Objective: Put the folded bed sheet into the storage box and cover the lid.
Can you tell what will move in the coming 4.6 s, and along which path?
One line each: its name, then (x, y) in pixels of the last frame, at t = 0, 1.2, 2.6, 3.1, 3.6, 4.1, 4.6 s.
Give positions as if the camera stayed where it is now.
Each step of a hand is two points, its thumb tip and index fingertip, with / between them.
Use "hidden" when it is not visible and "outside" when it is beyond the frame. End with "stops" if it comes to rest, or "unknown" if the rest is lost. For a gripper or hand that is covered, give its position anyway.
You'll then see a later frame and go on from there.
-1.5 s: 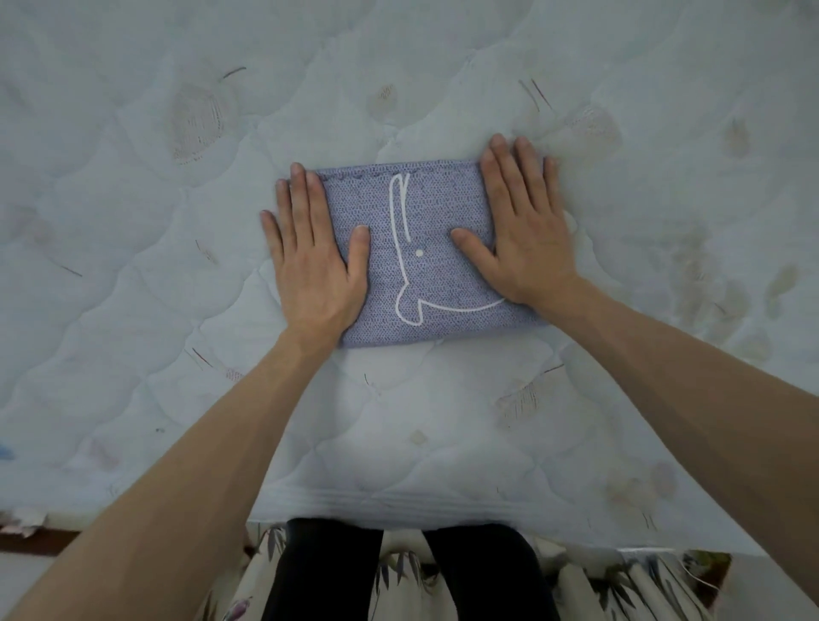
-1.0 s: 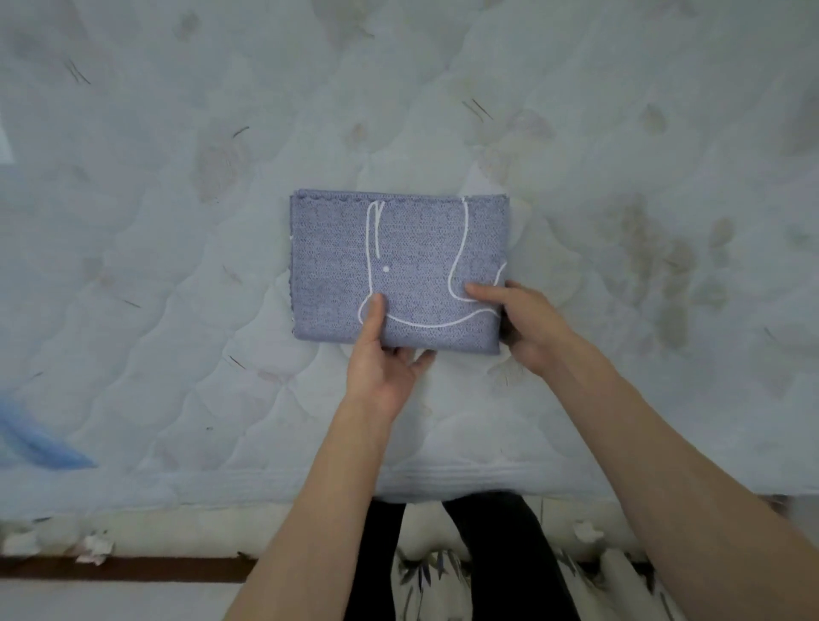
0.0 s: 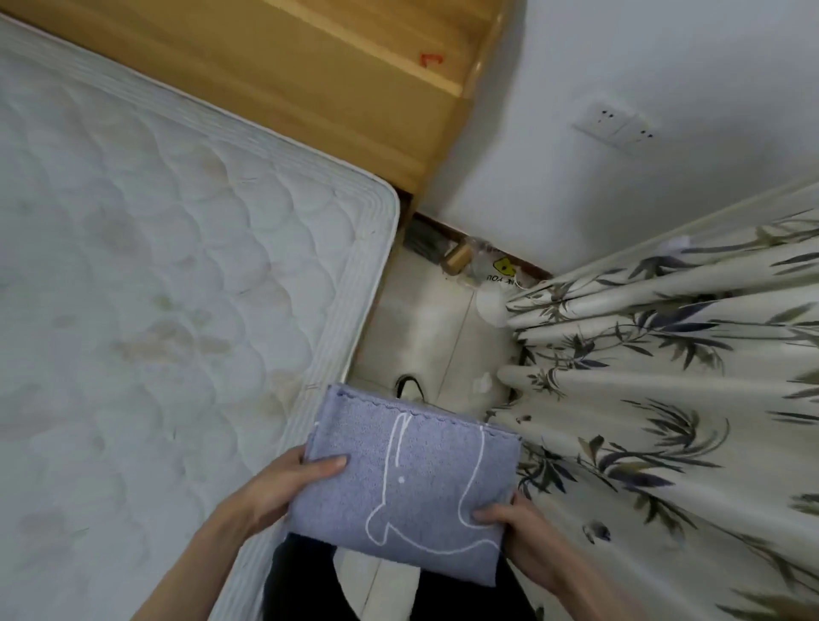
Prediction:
folded purple bed sheet with white line drawing: (407, 481) outside hidden hidden hidden hidden hidden
left hand: (347, 463)/(354, 458) outside unknown
right hand: (467, 525)/(460, 489) outside unknown

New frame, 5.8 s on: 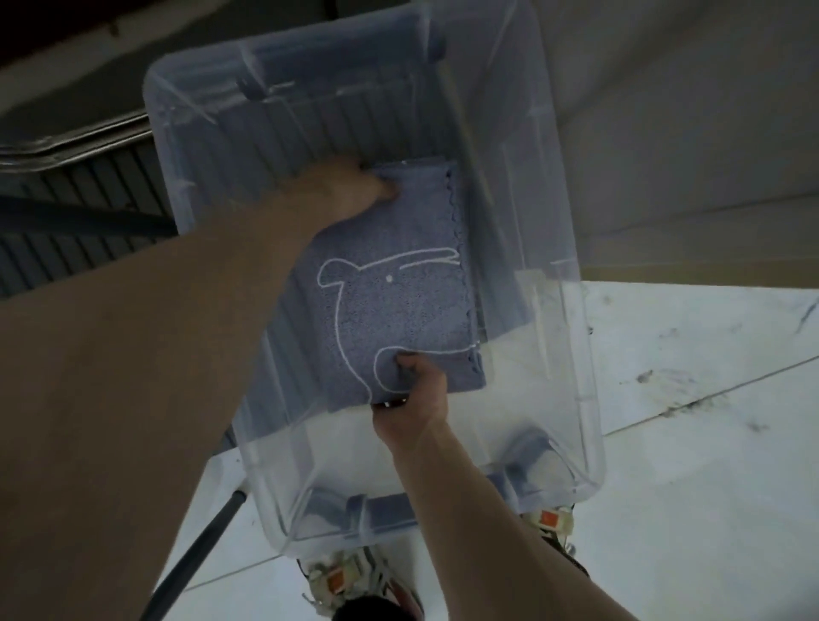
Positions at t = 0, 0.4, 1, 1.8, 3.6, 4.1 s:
folded purple bed sheet with white line drawing: (397, 282) (410, 292) (400, 296) stops
clear plastic box lid with black handle: outside outside outside outside (399, 294) (393, 301)
left hand: (406, 181)/(368, 162) (380, 242)/(344, 201) (379, 248)/(337, 221) unknown
right hand: (388, 359)/(392, 348) (432, 366)/(476, 381) (403, 307)/(429, 255) unknown

